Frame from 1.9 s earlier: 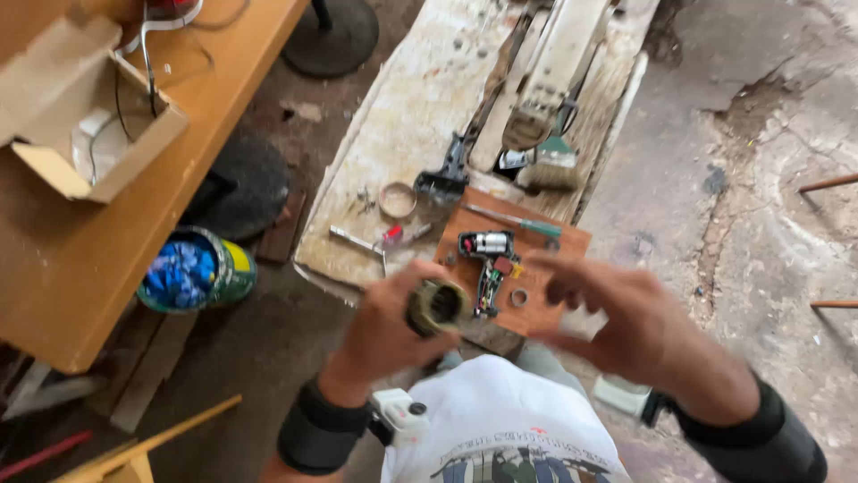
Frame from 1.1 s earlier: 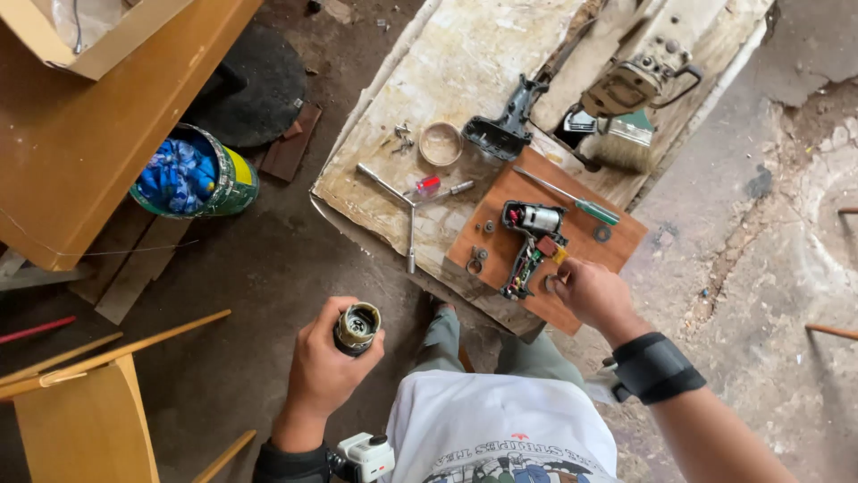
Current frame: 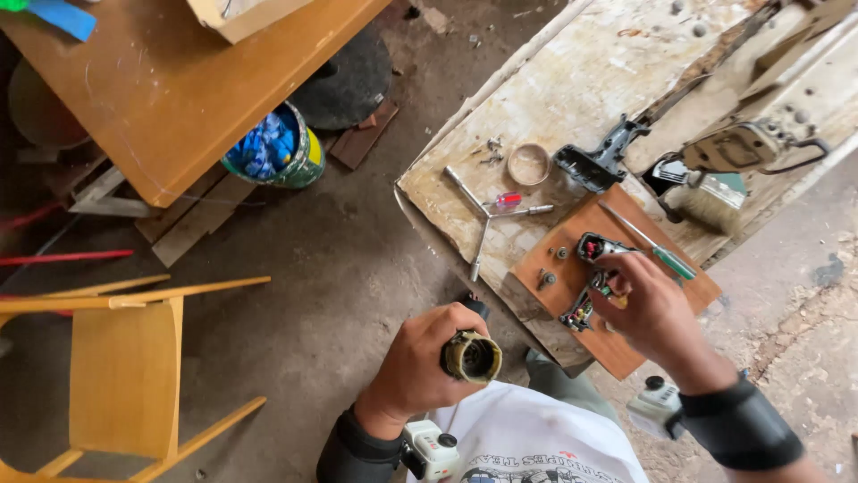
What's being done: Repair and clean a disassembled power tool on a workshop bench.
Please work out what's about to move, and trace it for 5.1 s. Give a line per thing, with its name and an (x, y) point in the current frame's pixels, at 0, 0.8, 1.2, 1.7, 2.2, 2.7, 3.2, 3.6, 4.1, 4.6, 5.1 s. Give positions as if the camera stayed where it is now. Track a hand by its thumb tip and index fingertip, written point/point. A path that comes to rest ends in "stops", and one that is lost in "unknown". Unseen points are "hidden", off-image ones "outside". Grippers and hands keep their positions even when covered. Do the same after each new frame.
greasy cylindrical gearbox housing: (471, 357) (587, 397) (597, 396) (602, 397) (606, 392) (475, 344) (413, 348) (429, 343) (439, 343) (474, 334) (466, 333)
metal ring gear: (617, 286) (655, 401) (626, 418) (629, 418) (678, 417) (595, 305) (518, 273) stops
small round gear plate: (547, 278) (547, 278) (547, 278) (547, 278) (547, 278) (547, 278) (547, 278) (547, 278) (582, 283) (604, 295) (595, 292)
left hand: (491, 366)/(478, 330) (613, 413)/(611, 367) (633, 423)/(626, 370) (638, 430)/(631, 375) (628, 428)/(642, 376) (508, 358)/(497, 324) (441, 355)/(425, 330) (454, 347)/(438, 319) (457, 353)/(445, 323) (483, 346)/(479, 312) (475, 344)/(468, 311)
right hand: (591, 296)/(597, 267) (674, 449)/(715, 416) (650, 458)/(681, 432) (648, 458)/(681, 428) (685, 459)/(727, 424) (582, 306)/(589, 290) (530, 291)/(531, 275) (549, 293)/(553, 273) (570, 297)/(569, 275) (595, 303)/(597, 283) (584, 301)/(588, 279)

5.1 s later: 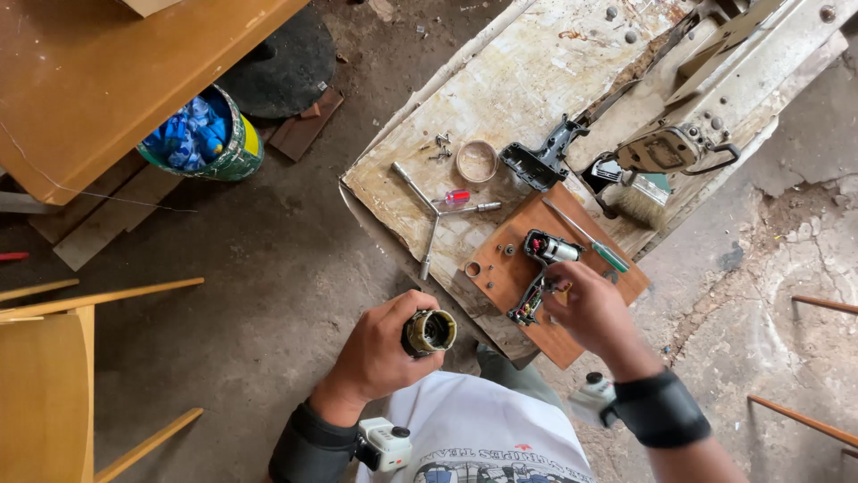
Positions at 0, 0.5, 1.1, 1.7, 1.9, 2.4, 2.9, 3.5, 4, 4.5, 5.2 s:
greasy cylindrical gearbox housing: (429, 331) (410, 347) (415, 353) (500, 353) (522, 360) (484, 330) (439, 342) (396, 346) (421, 340) (486, 353) (516, 369)
small round gear carrier: (508, 250) (508, 250) (530, 255) (600, 333) (626, 359) (665, 348) (523, 277) (533, 291) (539, 286) (573, 337) (605, 347)
small round gear plate: (552, 287) (518, 281) (518, 288) (518, 288) (518, 288) (518, 288) (518, 288) (518, 288) (540, 290) (577, 342) (612, 352)
left hand: (439, 343)/(432, 309) (422, 356)/(412, 321) (424, 362)/(413, 331) (503, 367)/(506, 324) (526, 377)/(533, 334) (493, 348)/(498, 306) (451, 355)/(444, 315) (412, 356)/(400, 321) (431, 354)/(423, 317) (490, 362)/(490, 325) (520, 388)/(528, 343)
right hand: (543, 296)/(547, 275) (519, 284)/(525, 271) (522, 265)/(524, 248) (605, 358)/(617, 339) (632, 382)/(659, 364) (672, 369)/(698, 350) (519, 287)/(528, 281) (521, 287)/(527, 272) (536, 301)/(536, 280) (578, 366)/(586, 326) (611, 376)/(624, 337)

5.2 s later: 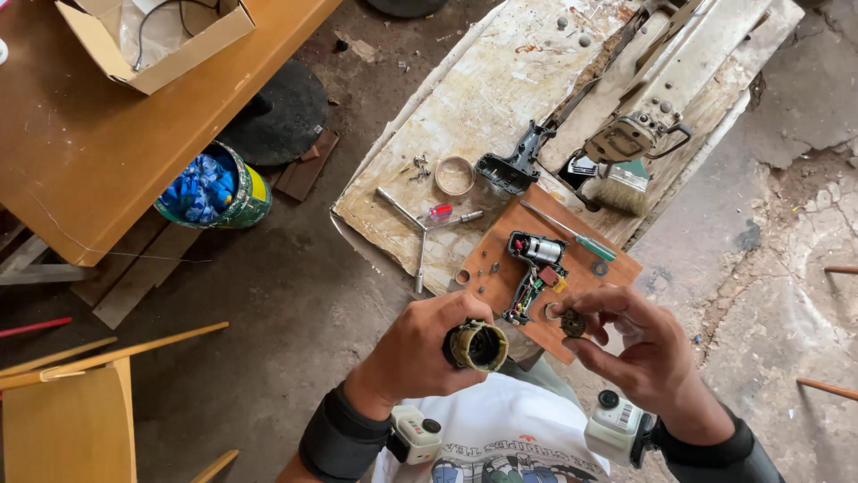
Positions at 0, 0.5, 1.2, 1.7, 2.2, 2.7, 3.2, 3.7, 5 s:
greasy cylindrical gearbox housing: (477, 346) (473, 354) (411, 339) (455, 336) (483, 351) (487, 357) (494, 370) (502, 363) (541, 349)
small round gear carrier: (572, 322) (557, 322) (510, 286) (506, 312) (533, 346) hidden hidden hidden hidden
small round gear plate: (572, 323) (558, 324) (512, 288) (511, 314) (531, 349) hidden hidden hidden hidden
left hand: (485, 364)/(482, 319) (487, 370)/(479, 329) (436, 351)/(419, 317) (477, 354)/(468, 317) (496, 372)/(501, 332) (510, 385)/(515, 334) (521, 392)/(520, 345) (525, 380)/(525, 335) (570, 366)/(569, 318)
right hand: (574, 346)/(579, 307) (555, 346)/(559, 308) (509, 296)/(508, 277) (516, 332)/(508, 296) (537, 366)/(538, 333) (513, 376)/(519, 356) (530, 395)/(520, 367) (540, 392)/(527, 360) (571, 378)/(582, 353)

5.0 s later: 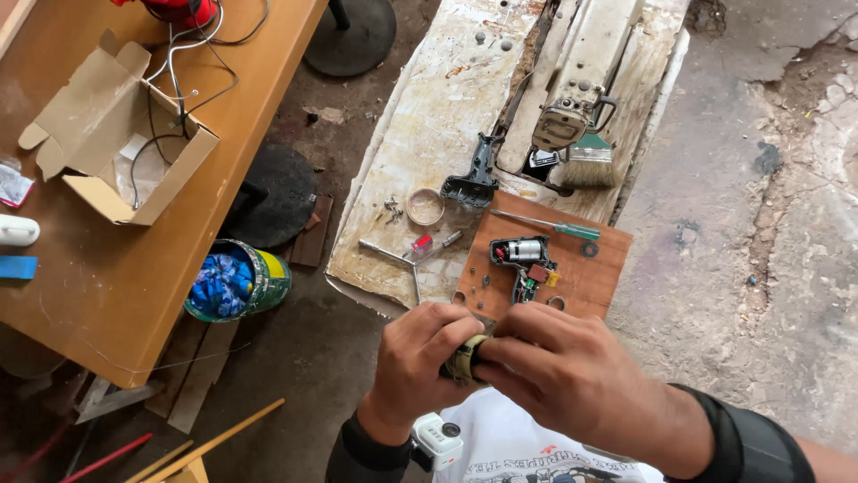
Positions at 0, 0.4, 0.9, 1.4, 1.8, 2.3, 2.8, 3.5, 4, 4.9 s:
greasy cylindrical gearbox housing: (465, 360) (470, 367) (476, 377) (479, 372) (481, 373) (479, 373) (495, 382) (494, 374) (497, 373) (494, 385)
left hand: (503, 365)/(477, 325) (504, 372)/(485, 334) (510, 382)/(487, 339) (494, 376)/(492, 336) (507, 373)/(501, 337) (509, 384)/(501, 348) (520, 398)/(511, 349) (523, 391)/(512, 347) (535, 390)/(520, 347) (520, 403)/(524, 358)
right hand: (484, 381)/(485, 356) (495, 396)/(493, 367) (508, 412)/(497, 374) (508, 404)/(507, 372) (517, 412)/(507, 384) (525, 399)/(506, 370) (508, 376)/(521, 338) (521, 408)/(517, 381) (529, 402)/(530, 381) (538, 419)/(533, 399)

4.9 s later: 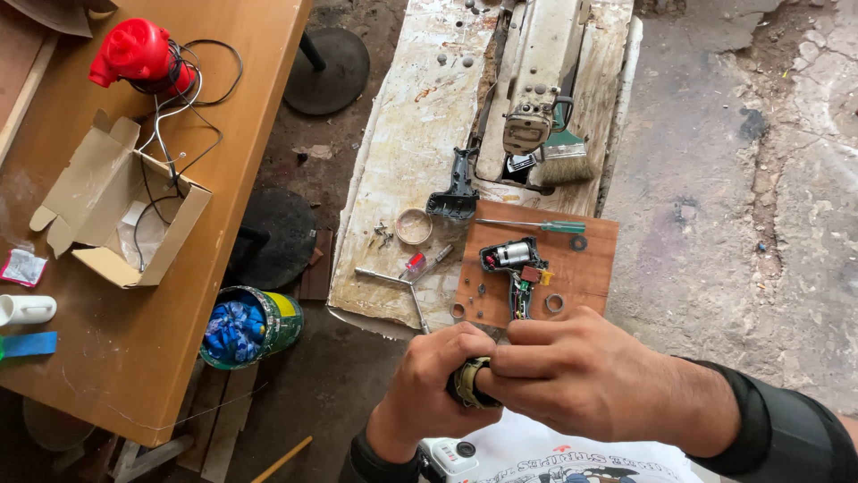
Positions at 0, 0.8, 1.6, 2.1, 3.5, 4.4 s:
greasy cylindrical gearbox housing: (472, 384) (474, 349) (479, 329) (472, 352) stops
left hand: (501, 398)/(494, 353) (489, 352)/(476, 315) (488, 335)/(479, 298) (504, 357)/(486, 318) (510, 356)/(490, 317) (502, 363)/(490, 332)
right hand: (510, 409)/(502, 390) (491, 363)/(494, 344) (493, 347)/(493, 331) (512, 365)/(501, 341) (481, 335)/(492, 315) (504, 358)/(486, 334)

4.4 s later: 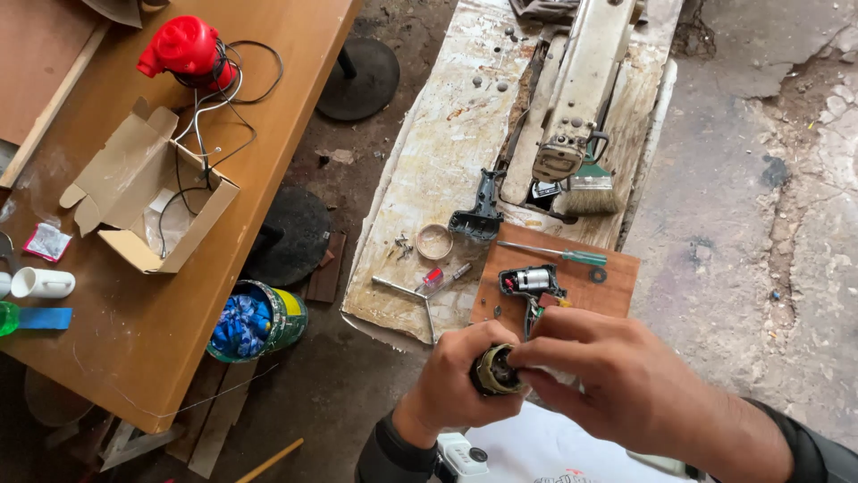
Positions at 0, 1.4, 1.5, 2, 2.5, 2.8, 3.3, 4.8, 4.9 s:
greasy cylindrical gearbox housing: (497, 370) (490, 337) (494, 337) (504, 346) (503, 351) (445, 357) (362, 435) (490, 388) (492, 383)
left hand: (527, 387)/(517, 355) (516, 336)/(484, 307) (520, 337)/(485, 307) (528, 339)/(494, 316) (528, 348)/(498, 323) (473, 361)/(440, 338) (384, 423)/(360, 417) (505, 403)/(487, 364) (508, 401)/(489, 361)
right hand: (533, 383)/(516, 357) (541, 387)/(510, 349) (547, 377)/(518, 340) (558, 389)/(525, 345) (558, 391)/(529, 347) (557, 346)/(525, 322) (474, 325)/(475, 318) (512, 414)/(524, 401) (515, 410)/(525, 397)

